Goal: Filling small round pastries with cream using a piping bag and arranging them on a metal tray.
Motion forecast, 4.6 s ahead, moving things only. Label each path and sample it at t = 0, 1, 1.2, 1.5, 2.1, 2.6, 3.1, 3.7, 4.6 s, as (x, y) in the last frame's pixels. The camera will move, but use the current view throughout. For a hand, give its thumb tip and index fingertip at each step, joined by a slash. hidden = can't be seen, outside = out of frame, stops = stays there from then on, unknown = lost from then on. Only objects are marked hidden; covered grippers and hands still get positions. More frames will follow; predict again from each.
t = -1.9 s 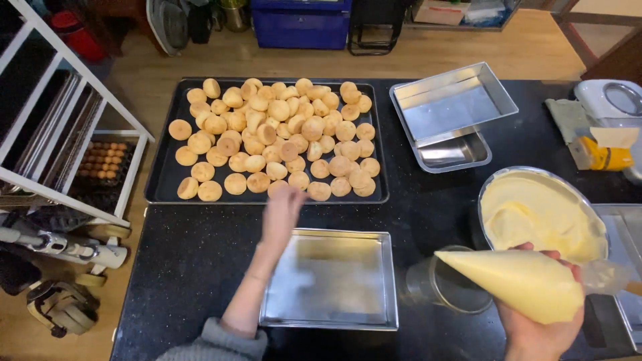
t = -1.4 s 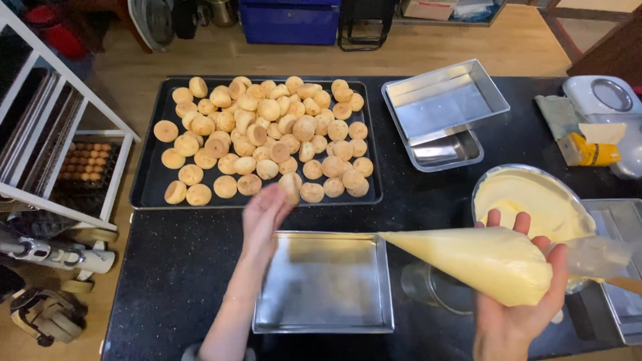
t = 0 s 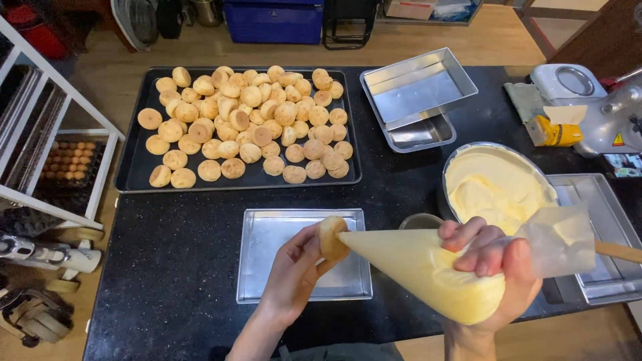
shallow rectangular metal tray: (304, 255) (304, 255) (304, 255) (304, 255) (304, 255) (304, 255) (304, 255) (304, 255) (277, 257)
cream-filled piping bag: (436, 269) (449, 267) (444, 252) (444, 256) (447, 260) (446, 258) (440, 249) (461, 245) (490, 240)
small round golden pastry: (333, 238) (338, 238) (340, 241) (338, 241) (338, 242) (340, 241) (340, 239) (334, 227) (319, 222)
left hand: (319, 236)/(335, 225) (323, 238)/(338, 221) (326, 239)/(339, 224) (326, 240)/(345, 224) (327, 241)/(345, 225) (327, 238)/(348, 226) (327, 237)/(341, 221) (332, 224)/(329, 221) (310, 246)/(288, 217)
right hand: (511, 243)/(478, 277) (527, 238)/(490, 270) (536, 240)/(488, 232) (530, 228)/(494, 260) (528, 229)/(492, 264) (526, 226)/(489, 263) (525, 226)/(484, 241) (548, 217)/(512, 230) (554, 216)/(539, 223)

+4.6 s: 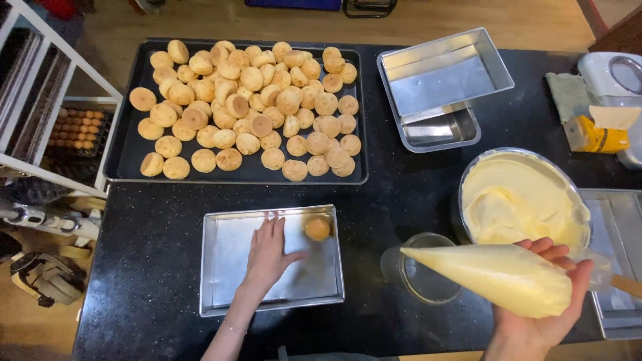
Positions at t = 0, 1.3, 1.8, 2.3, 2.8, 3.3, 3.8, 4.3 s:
cream-filled piping bag: (505, 276) (454, 301) (446, 312) (444, 315) (445, 313) (445, 309) (435, 294) (436, 295)
small round golden pastry: (337, 157) (328, 245) (332, 259) stops
left hand: (307, 249)/(285, 216) (315, 245)/(326, 230) (319, 256)/(329, 250) (321, 257)/(335, 242) (321, 259)/(335, 242) (319, 260)/(334, 238) (322, 259)/(342, 235) (325, 260)/(342, 236)
right hand: (588, 261)/(568, 267) (594, 319)/(536, 318) (593, 322)/(514, 335) (577, 305)/(503, 342) (576, 300)/(508, 341) (573, 294)/(510, 337) (555, 287)/(499, 311) (552, 285)/(492, 303)

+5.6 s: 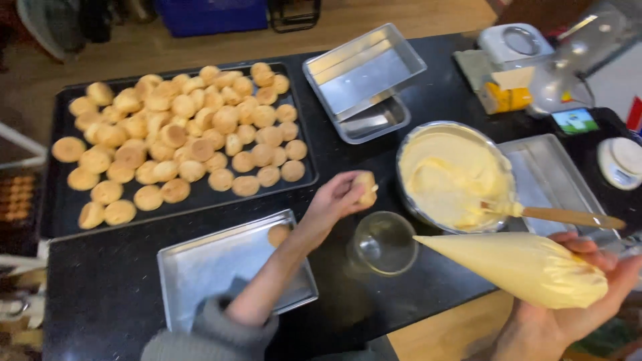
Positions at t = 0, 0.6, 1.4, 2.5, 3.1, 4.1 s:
cream-filled piping bag: (527, 266) (584, 272) (503, 248) (480, 262) (391, 284) (364, 299)
small round golden pastry: (364, 189) (398, 155) (283, 264) (292, 252) hidden hidden
small round golden pastry: (293, 170) (293, 170) (293, 170) (299, 168) (278, 266) (281, 271)
left hand: (360, 188)/(365, 175) (402, 162)/(396, 145) (293, 269)/(277, 259) (299, 171)/(292, 162) (259, 273)/(272, 266) (257, 278)/(279, 255)
right hand: (636, 258)/(603, 272) outside (578, 222)/(564, 227) (575, 246)/(544, 252) (503, 263)/(453, 272) (475, 262)/(425, 300)

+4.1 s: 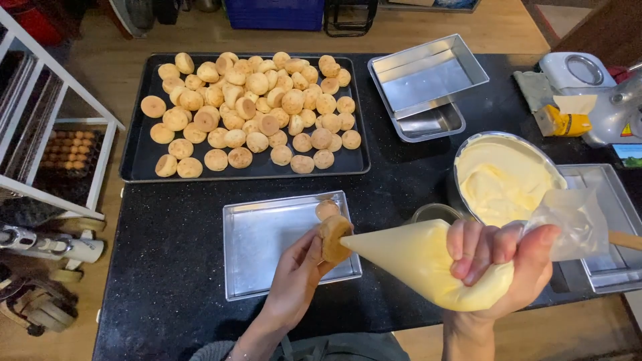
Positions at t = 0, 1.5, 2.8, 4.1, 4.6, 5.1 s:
cream-filled piping bag: (433, 261) (431, 250) (413, 251) outside outside outside
small round golden pastry: (336, 239) (338, 237) (318, 233) hidden hidden hidden
left hand: (319, 237)/(336, 224) (324, 241)/(338, 222) (296, 221)/(325, 212) outside outside outside
right hand: (557, 234)/(496, 268) (549, 222)/(490, 244) (511, 225)/(457, 231) outside unknown

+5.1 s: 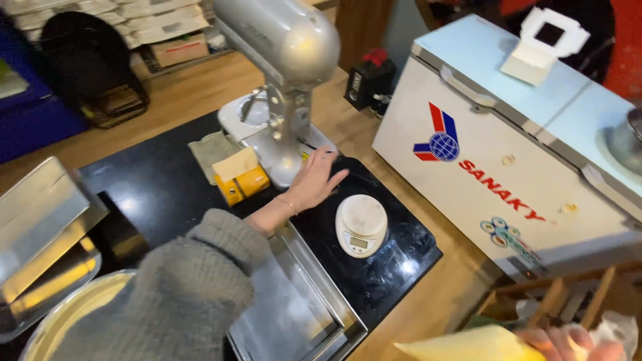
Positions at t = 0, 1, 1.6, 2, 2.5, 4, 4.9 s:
cream-filled piping bag: (481, 346) hidden outside outside outside hidden hidden

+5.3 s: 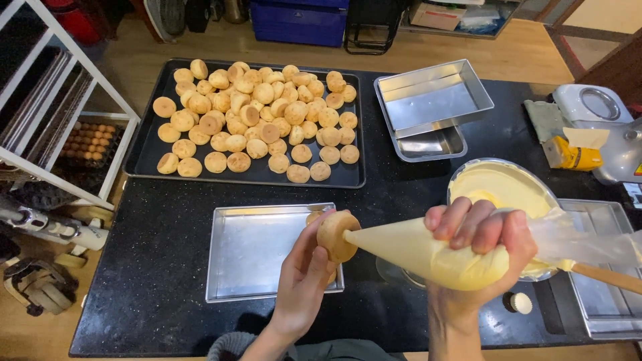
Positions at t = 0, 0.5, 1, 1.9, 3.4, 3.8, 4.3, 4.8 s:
cream-filled piping bag: (439, 251) (419, 251) (419, 252) (402, 222) (468, 228) (453, 251) (448, 259) (445, 258)
small round golden pastry: (339, 236) (337, 242) (336, 241) (288, 224) hidden (300, 221) stops
small round golden pastry: (320, 171) (320, 171) (320, 171) (320, 171) (332, 173) (347, 235) (354, 241) (355, 242)
left hand: (325, 245)/(332, 213) (310, 226)/(341, 216) (310, 227)/(339, 214) (271, 221)/(285, 213) (325, 175)/(333, 171) (332, 237)/(343, 230) (337, 241)/(351, 221) (338, 241)/(355, 220)
right hand: (516, 215)/(476, 252) (491, 219)/(459, 258) (494, 218)/(459, 255) (448, 186)/(433, 203) (567, 218)/(519, 223) (566, 246)/(510, 247) (554, 241)/(494, 267) (549, 229)/(496, 262)

